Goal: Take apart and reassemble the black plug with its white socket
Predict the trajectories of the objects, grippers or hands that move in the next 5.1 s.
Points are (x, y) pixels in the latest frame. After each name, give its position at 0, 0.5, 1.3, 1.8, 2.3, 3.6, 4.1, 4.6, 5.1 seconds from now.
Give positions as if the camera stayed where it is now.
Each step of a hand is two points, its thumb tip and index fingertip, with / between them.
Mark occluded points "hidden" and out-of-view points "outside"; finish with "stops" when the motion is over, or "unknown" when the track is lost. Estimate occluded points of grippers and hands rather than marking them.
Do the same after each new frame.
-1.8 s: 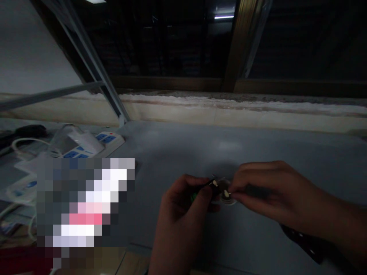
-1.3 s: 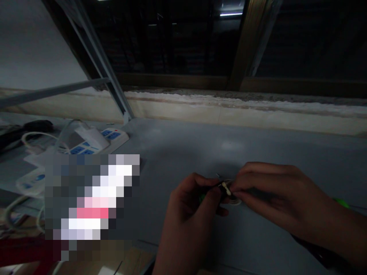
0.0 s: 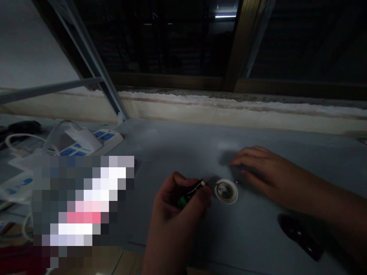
black plug body with green insert: (192, 195) (196, 191) (191, 185) (196, 191) (200, 193) (198, 192) (198, 192) (204, 195) (209, 199)
black plug cover: (300, 236) (300, 236) (300, 236) (300, 236) (300, 236) (300, 236) (276, 205) (195, 197) (202, 202)
left hand: (209, 186)/(195, 192) (211, 181)/(203, 187) (191, 179)/(190, 179) (209, 185)/(202, 184) (219, 191)/(208, 188) (217, 189)/(207, 188) (214, 183)/(206, 185) unknown
right hand: (242, 174)/(231, 171) (292, 217)/(277, 209) (214, 212)/(203, 215) (222, 189)/(215, 192) (223, 191)/(218, 193) (292, 208)/(287, 205) (270, 214)/(266, 214) (221, 207)/(212, 194) (217, 207)/(209, 200)

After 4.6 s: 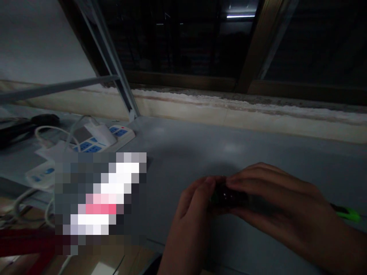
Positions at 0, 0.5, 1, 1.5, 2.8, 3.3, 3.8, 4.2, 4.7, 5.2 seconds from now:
black plug body with green insert: (218, 196) (224, 199) (223, 195) (228, 200) (179, 174) (179, 178) (196, 182) (204, 186) (207, 186) (211, 185)
black plug cover: (228, 196) (234, 201) (225, 192) (229, 197) (179, 171) (179, 176) (195, 179) (204, 185) (207, 185) (212, 184)
white round socket: (242, 194) (242, 194) (242, 194) hidden (240, 195) (251, 166) stops
metal plug prong: hidden hidden hidden hidden (183, 157) (163, 163) (189, 186) (213, 208) (207, 211) hidden
right hand: (238, 209)/(229, 195) (232, 209)/(225, 201) (242, 198)/(237, 187) (247, 200)/(241, 191) (239, 207)/(231, 195) (247, 174)/(245, 169) (229, 185)/(223, 187) (232, 186)/(233, 191) (239, 183)/(237, 183) (259, 163)/(256, 163)

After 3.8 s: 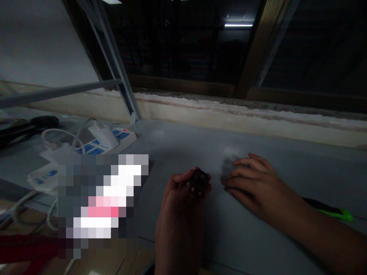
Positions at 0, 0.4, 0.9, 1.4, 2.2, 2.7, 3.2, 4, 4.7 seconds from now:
black plug body with green insert: (199, 183) (207, 188) (210, 188) (214, 187) (218, 188) (219, 188) (229, 191) (227, 193) (240, 199)
black plug cover: (199, 181) (207, 187) (210, 187) (214, 186) (218, 187) (219, 186) (229, 190) (227, 191) (240, 197)
metal plug prong: (192, 188) (216, 209) (211, 212) hidden hidden (215, 210) (238, 217) (243, 215) (253, 228)
small screw: (249, 187) (249, 187) (249, 187) (249, 187) (249, 187) (249, 187) hidden hidden (246, 194)
left hand: (189, 181)/(189, 178) (199, 185)/(194, 181) (200, 182)/(200, 173) (223, 186)/(216, 179) (220, 186)/(215, 179) (212, 184)/(208, 173) (227, 188)/(221, 178) (228, 192)/(221, 177) (245, 204)/(240, 182)
right hand: (230, 187)/(224, 189) (233, 188)/(234, 193) (240, 185)/(238, 185) (259, 166)/(255, 165) (266, 168)/(261, 169) (249, 176)/(244, 170) (251, 180)/(251, 181) (250, 187)/(249, 191) (250, 199)/(249, 201)

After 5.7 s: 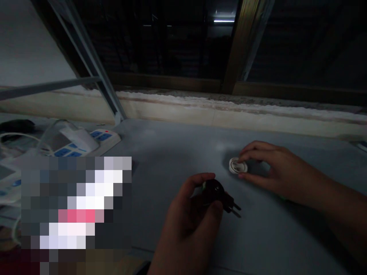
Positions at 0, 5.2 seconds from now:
black plug body with green insert: (218, 196) (203, 228)
white round socket: (238, 166) (217, 222)
left hand: (223, 200)/(216, 179) (206, 201)/(214, 206)

